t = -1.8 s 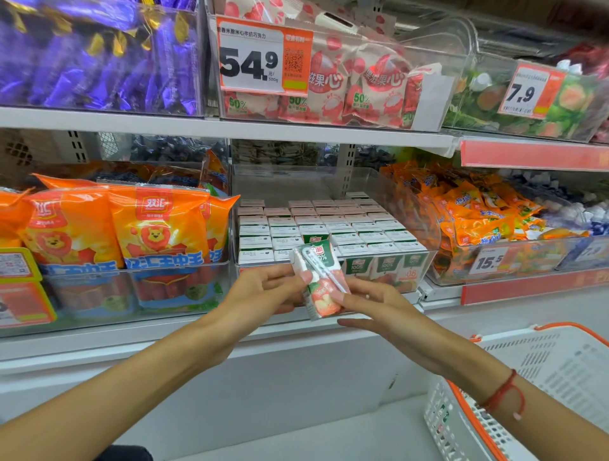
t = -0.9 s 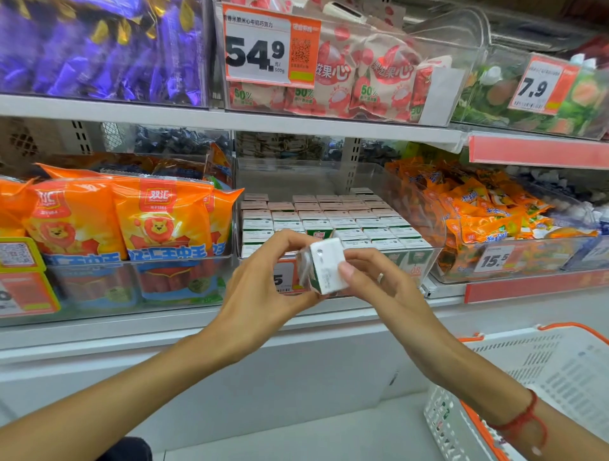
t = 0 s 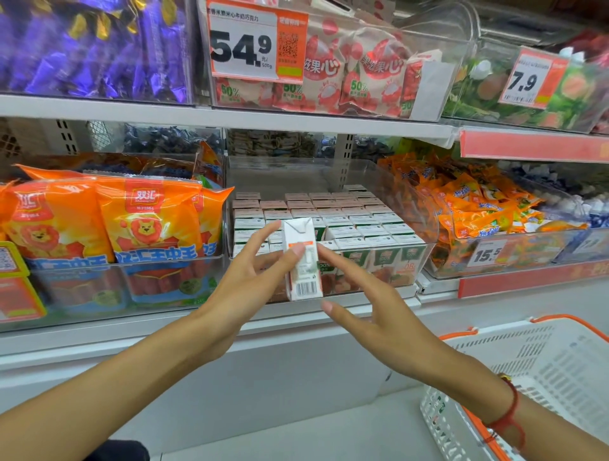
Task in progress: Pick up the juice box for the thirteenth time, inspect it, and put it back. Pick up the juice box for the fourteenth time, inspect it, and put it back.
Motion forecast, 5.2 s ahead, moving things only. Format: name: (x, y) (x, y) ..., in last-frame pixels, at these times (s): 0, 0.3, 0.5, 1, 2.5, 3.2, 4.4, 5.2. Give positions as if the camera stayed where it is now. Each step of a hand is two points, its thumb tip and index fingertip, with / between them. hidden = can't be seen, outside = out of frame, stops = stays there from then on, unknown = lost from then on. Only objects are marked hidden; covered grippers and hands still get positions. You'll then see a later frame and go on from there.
small apple juice carton: (303, 259) (299, 269) (311, 271) (320, 284) (317, 259) (304, 221) (316, 234) (315, 233)
left hand: (304, 244)/(289, 213) (296, 245)/(294, 238) (296, 243)/(307, 257) (305, 262)/(305, 290) (316, 278)/(315, 230) (306, 223)/(296, 197) (314, 233)/(319, 225) (314, 223)/(308, 216)
right hand: (320, 304)/(314, 246) (312, 295)/(306, 253) (328, 268)/(315, 253) (336, 261)/(321, 277) (327, 275)/(326, 235) (344, 259)/(346, 234) (337, 271)/(347, 235) (349, 244)/(335, 231)

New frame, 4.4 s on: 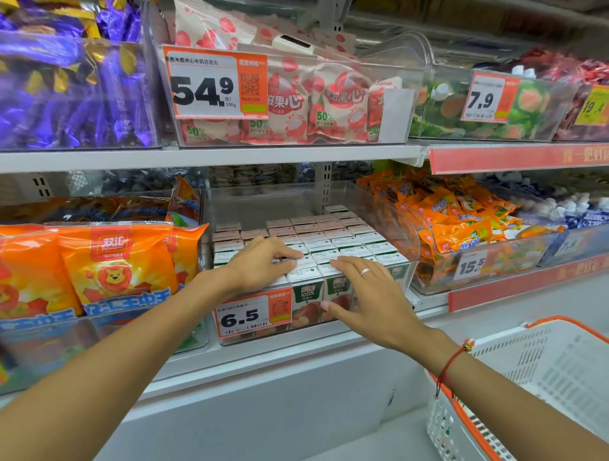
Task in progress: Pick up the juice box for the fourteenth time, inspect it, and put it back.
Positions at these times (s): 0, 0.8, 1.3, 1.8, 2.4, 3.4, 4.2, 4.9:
small apple juice carton: (296, 249) (296, 248) (296, 250) (288, 221) (292, 336) (285, 316) (293, 310) (289, 305)
left hand: (297, 261)/(302, 252) (297, 250)/(290, 243) (297, 253)/(286, 248) (277, 199)/(269, 198) (275, 283)/(279, 293) (295, 298)/(289, 284) (285, 293)/(294, 282) (277, 293)/(287, 278)
right hand: (322, 299)/(330, 260) (331, 271)/(317, 257) (329, 275)/(318, 260) (329, 277)/(318, 261) (292, 318)/(287, 309) (280, 347)/(292, 288) (289, 343)/(300, 309) (302, 328)/(304, 298)

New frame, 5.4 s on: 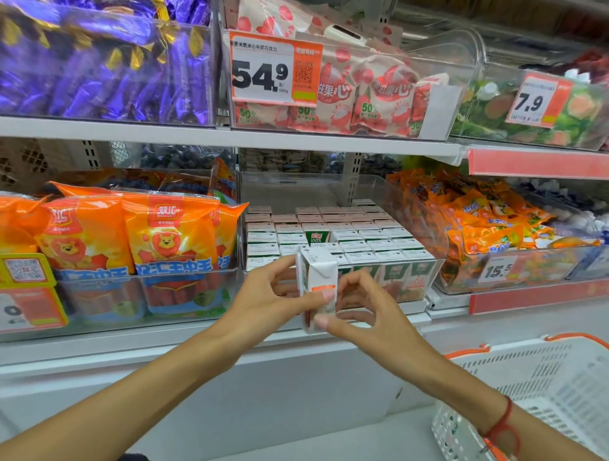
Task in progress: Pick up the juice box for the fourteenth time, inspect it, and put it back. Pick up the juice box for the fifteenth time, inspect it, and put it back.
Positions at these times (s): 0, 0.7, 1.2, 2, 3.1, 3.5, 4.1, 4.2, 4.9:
small apple juice carton: (318, 288) (331, 289) (314, 272) (323, 295) (337, 276) (309, 212) (318, 224) stops
left hand: (336, 289)/(327, 254) (320, 301)/(342, 259) (309, 250)/(317, 251) (311, 268)/(321, 285) (330, 294)/(325, 249) (310, 228)/(294, 205) (314, 231)/(319, 211) (317, 228)/(323, 211) (322, 226)/(327, 203)
right hand: (313, 325)/(331, 299) (355, 278)/(338, 269) (340, 289)/(324, 263) (348, 292)/(332, 281) (344, 290)/(338, 248) (358, 260)/(367, 229) (362, 264)/(357, 247) (363, 264)/(357, 247) (361, 270)/(360, 250)

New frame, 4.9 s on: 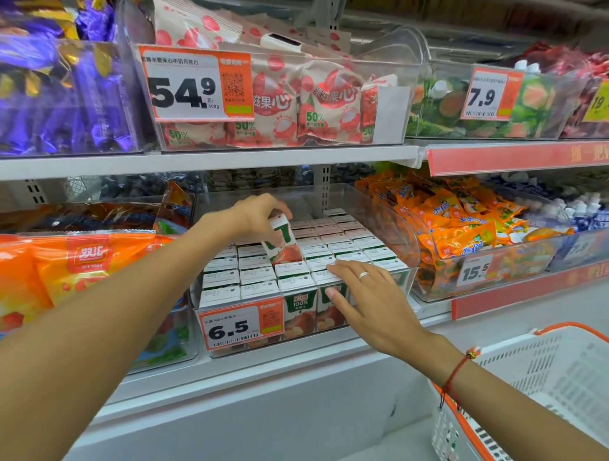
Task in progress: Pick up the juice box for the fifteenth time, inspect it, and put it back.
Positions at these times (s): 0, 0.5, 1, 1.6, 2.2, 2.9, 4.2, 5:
small apple juice carton: (281, 240) (287, 255) stops
small apple juice carton: (280, 244) (280, 244) (282, 244) (283, 234) (279, 310) (281, 327) (279, 327) (284, 324)
left hand: (284, 243)/(289, 217) (277, 253)/(288, 254) (282, 245)/(281, 238) (288, 231)/(280, 222) (278, 256)/(275, 249) (271, 313)/(278, 307) (274, 309)/(284, 296) (280, 322)/(286, 291)
right hand: (328, 288)/(327, 264) (327, 288)/(324, 264) (327, 281)/(320, 262) (329, 281)/(323, 265) (298, 277)/(281, 288) (296, 326)/(281, 317) (280, 356)/(275, 322) (297, 339)/(292, 301)

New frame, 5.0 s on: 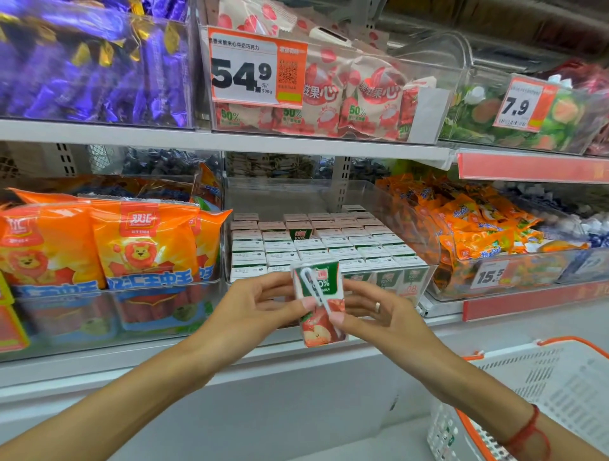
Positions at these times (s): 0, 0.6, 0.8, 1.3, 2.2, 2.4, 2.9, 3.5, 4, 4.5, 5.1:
small apple juice carton: (321, 303) (329, 298) (324, 303) (318, 305) (317, 283) (291, 299) (304, 286) (320, 288) (324, 300) (334, 297) (326, 206)
left hand: (318, 301)/(321, 274) (323, 319)/(327, 278) (319, 298)/(313, 250) (304, 273)/(309, 291) (311, 276)/(304, 264) (303, 278)/(302, 285) (301, 280)/(302, 269) (313, 293)/(306, 230) (303, 281)/(307, 289) (331, 317)/(329, 277) (276, 291)/(276, 272)
right hand: (332, 319)/(326, 285) (340, 319)/(339, 270) (339, 310)/(340, 252) (344, 295)/(326, 291) (320, 322)/(330, 272) (298, 341)/(294, 290) (300, 334)/(317, 285) (338, 301)/(338, 254) (348, 272)/(326, 303) (331, 318)/(339, 257) (323, 217)/(323, 183)

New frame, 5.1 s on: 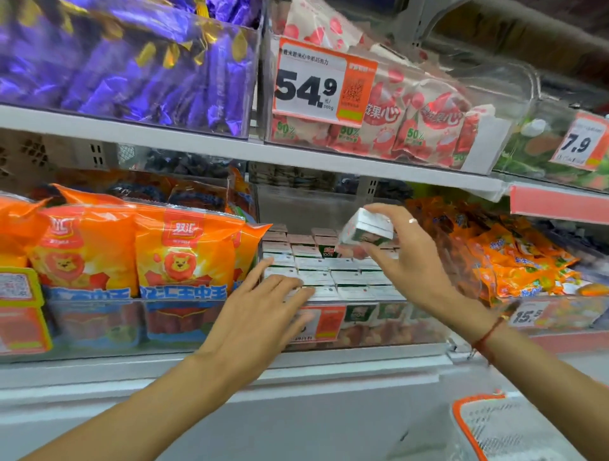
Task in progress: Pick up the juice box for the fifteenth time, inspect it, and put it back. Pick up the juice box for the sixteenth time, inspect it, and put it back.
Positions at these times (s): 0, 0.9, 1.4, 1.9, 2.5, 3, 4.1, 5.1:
small apple juice carton: (364, 233) (333, 240) (330, 257) stops
small apple juice carton: (327, 241) (327, 241) (327, 241) (327, 241) (326, 245) (325, 245) (361, 363) (354, 344)
left hand: (307, 319)/(306, 297) (310, 322)/(304, 307) (310, 317)/(305, 300) (320, 235)/(326, 232) (328, 248)/(326, 240) (324, 251)/(315, 243) (356, 332)/(359, 333) (338, 313)/(348, 320)
right hand: (361, 245)/(365, 210) (334, 236)/(324, 214) (335, 262)/(323, 248) (376, 278)/(361, 268) (380, 276)/(365, 265) (378, 276)/(365, 266) (367, 319)/(350, 344) (360, 373)/(360, 340)

